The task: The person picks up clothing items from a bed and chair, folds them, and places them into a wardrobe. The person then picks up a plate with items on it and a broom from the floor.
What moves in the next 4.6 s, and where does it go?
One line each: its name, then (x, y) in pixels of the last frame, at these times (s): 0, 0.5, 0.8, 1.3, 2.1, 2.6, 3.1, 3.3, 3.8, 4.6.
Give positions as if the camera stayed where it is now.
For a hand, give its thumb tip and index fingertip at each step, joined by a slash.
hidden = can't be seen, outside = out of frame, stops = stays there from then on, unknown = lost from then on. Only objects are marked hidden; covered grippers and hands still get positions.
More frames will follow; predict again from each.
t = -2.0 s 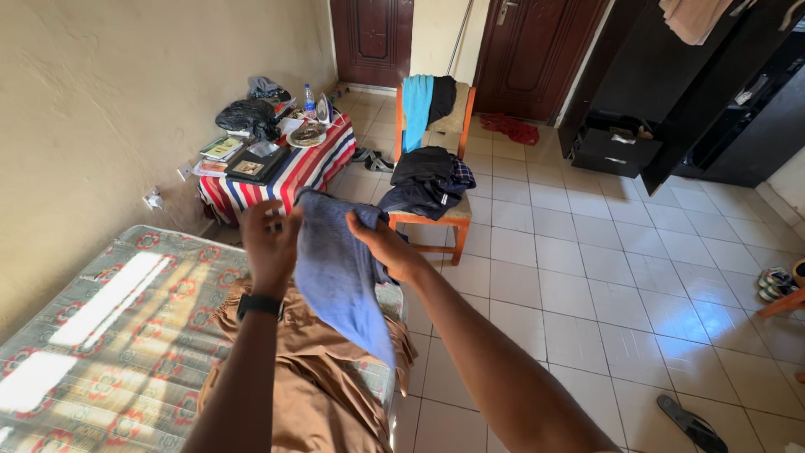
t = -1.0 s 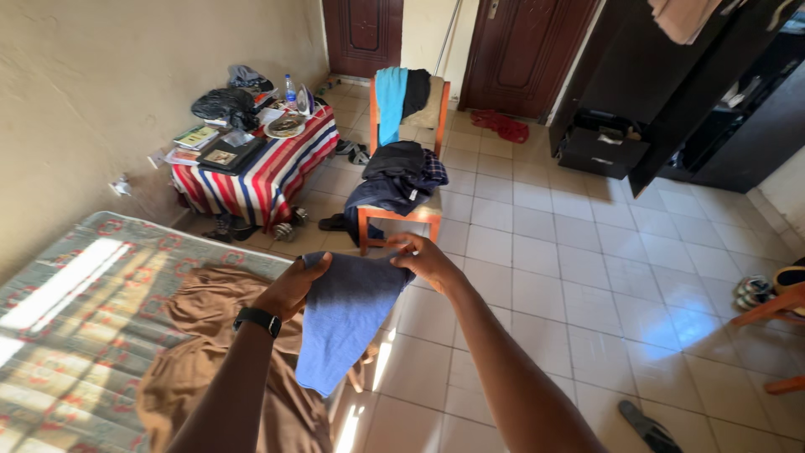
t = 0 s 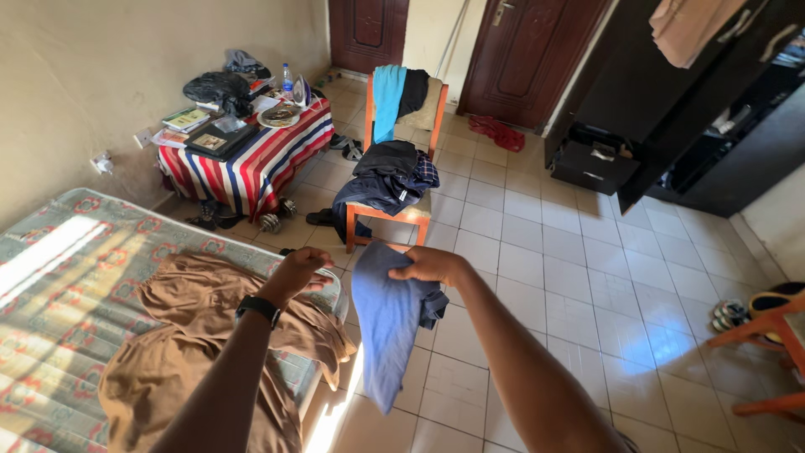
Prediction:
blue garment: (390, 315) (305, 248) (273, 248) (312, 271) (423, 313) (530, 321) (637, 276) (674, 256) (747, 246) outside
left hand: (325, 257)/(329, 261) (263, 268)/(278, 274) (222, 243)/(269, 242) (276, 251)/(300, 245) (397, 280)/(405, 280) (504, 267)/(500, 278) (590, 218)/(592, 238) (619, 204)/(622, 221) (680, 197)/(679, 211) (738, 178)/(739, 189)
right hand: (391, 279)/(390, 265) (306, 215)/(325, 212) (288, 212)/(288, 212) (357, 276)/(351, 277) (462, 320)/(453, 304) (578, 331)/(565, 307) (702, 278)/(669, 277) (739, 263)/(709, 262) (804, 257)/(768, 256) outside

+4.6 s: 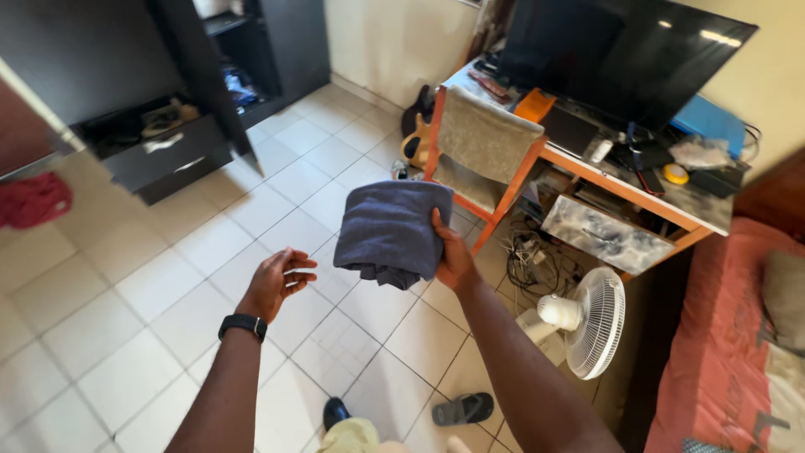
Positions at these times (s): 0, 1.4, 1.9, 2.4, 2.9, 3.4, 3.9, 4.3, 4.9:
blue garment: (391, 232) outside outside outside outside outside outside outside outside
dark wardrobe door: (204, 76) (204, 76) (204, 76) (204, 76) (204, 76) (204, 76) (204, 76) (204, 76) outside
left hand: (286, 249)/(304, 259) (285, 60)/(293, 72) (295, 16)/(303, 29) outside outside outside outside outside (156, 20)/(157, 25)
right hand: (438, 211)/(413, 213) (365, 11)/(354, 22) outside outside outside outside outside outside outside

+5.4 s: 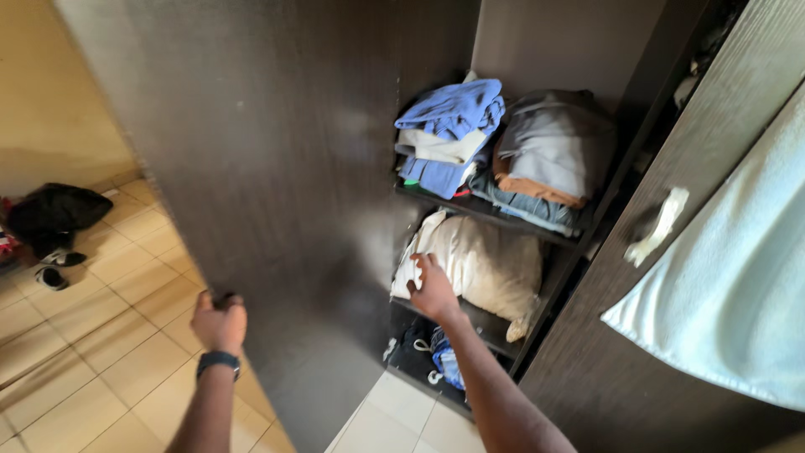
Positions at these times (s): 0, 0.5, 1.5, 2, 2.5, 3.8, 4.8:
dark wardrobe door: (270, 195) (406, 225) (549, 216) (549, 216) hidden hidden hidden
left hand: (233, 299)/(222, 295) (362, 313)/(378, 312) (407, 368)/(414, 362) (199, 409)/(208, 405) outside outside/(8, 239) outside
right hand: (410, 282)/(410, 256) (456, 289)/(448, 276) (488, 325)/(483, 327) (278, 351)/(275, 351) (94, 392)/(97, 395) (73, 190)/(77, 194) outside

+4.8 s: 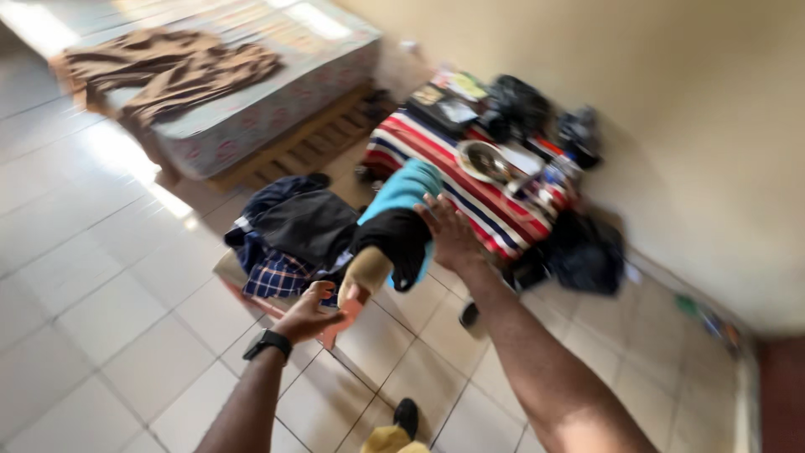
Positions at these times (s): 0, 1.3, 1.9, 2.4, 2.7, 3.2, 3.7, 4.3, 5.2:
wooden chair draped with clothes: (333, 245) (359, 280) (365, 264) (362, 236) (358, 224) (365, 212) (371, 204) (516, 324) (516, 324)
left hand: (344, 313)/(329, 280) (317, 325)/(329, 279) (272, 229)/(294, 208) (271, 175)/(281, 167) (269, 152)/(283, 143) (277, 134)/(286, 125) (281, 135)/(290, 129) (275, 159)/(289, 142) (80, 86)/(92, 86)
right hand: (439, 238)/(420, 204) (424, 287)/(413, 267) (364, 263)/(367, 244) (340, 212)/(347, 200) (332, 198)/(340, 184) (333, 178)/(341, 167) (343, 171)/(350, 161) (358, 196)/(362, 175) (227, 124)/(233, 126)

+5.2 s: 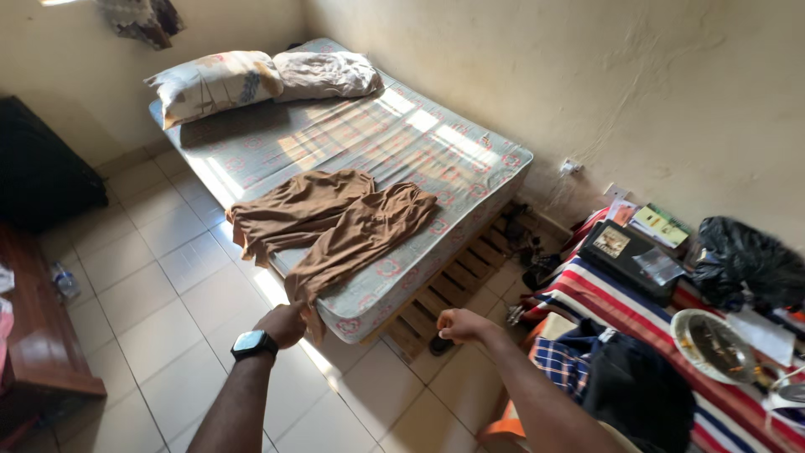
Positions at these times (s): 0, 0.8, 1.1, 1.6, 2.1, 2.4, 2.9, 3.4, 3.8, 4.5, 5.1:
brown pillowcase: (362, 239) (362, 239) (362, 239) (377, 225) (306, 217) (294, 208) (290, 182) (317, 194) (327, 201) (321, 199) (371, 160)
left hand: (299, 321)/(306, 311) (306, 256)/(312, 256) (322, 227)/(325, 228) (287, 304)/(291, 302) (274, 261)/(276, 261) (293, 215)/(302, 212) (269, 141)/(291, 145) (304, 161)/(317, 172) (317, 153)/(318, 142) (321, 162)/(323, 159) (362, 132)/(360, 129)
right hand: (441, 338)/(441, 331) (411, 274)/(412, 276) (376, 276)/(380, 285) (371, 262)/(365, 261) (353, 201)/(350, 199) (330, 173)/(328, 172) (333, 159)/(334, 155) (356, 161)/(359, 161) (376, 182)/(406, 174) (370, 193)/(375, 195) (419, 155)/(425, 154)

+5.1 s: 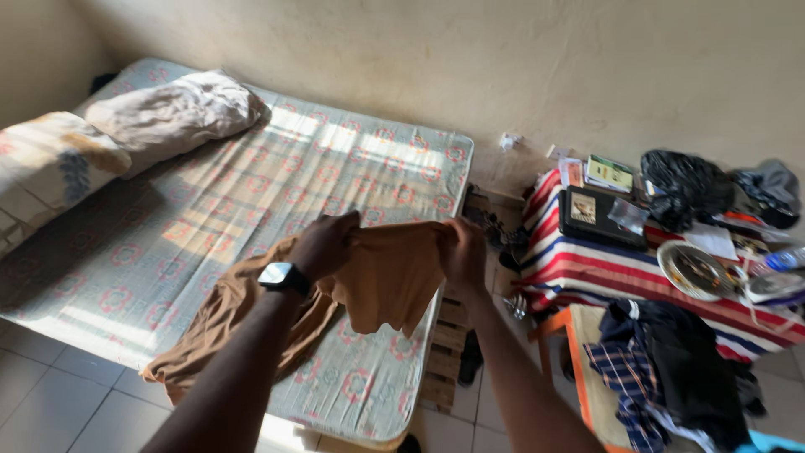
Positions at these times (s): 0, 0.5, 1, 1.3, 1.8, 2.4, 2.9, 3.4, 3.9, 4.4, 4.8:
brown pillowcase: (390, 271) (385, 263) (385, 280) (443, 244) (479, 225) (487, 269) (485, 280) (487, 355) outside outside outside
brown pillowcase: (226, 321) (226, 321) (226, 321) (226, 321) (226, 321) (263, 297) (268, 286) (297, 292) outside outside outside
left hand: (357, 236)/(352, 232) (369, 233)/(366, 226) (351, 215)/(352, 214) (309, 253)/(310, 251) (334, 276)/(335, 278) (328, 271)/(335, 254) (322, 268)/(320, 266) (352, 248)/(349, 248) outside unknown
right hand: (434, 232)/(440, 229) (427, 251)/(452, 200) (416, 253)/(422, 257) (468, 230)/(491, 233) (500, 231)/(522, 251) (508, 276)/(520, 293) (507, 285)/(518, 302) (526, 377)/(536, 397) outside unknown

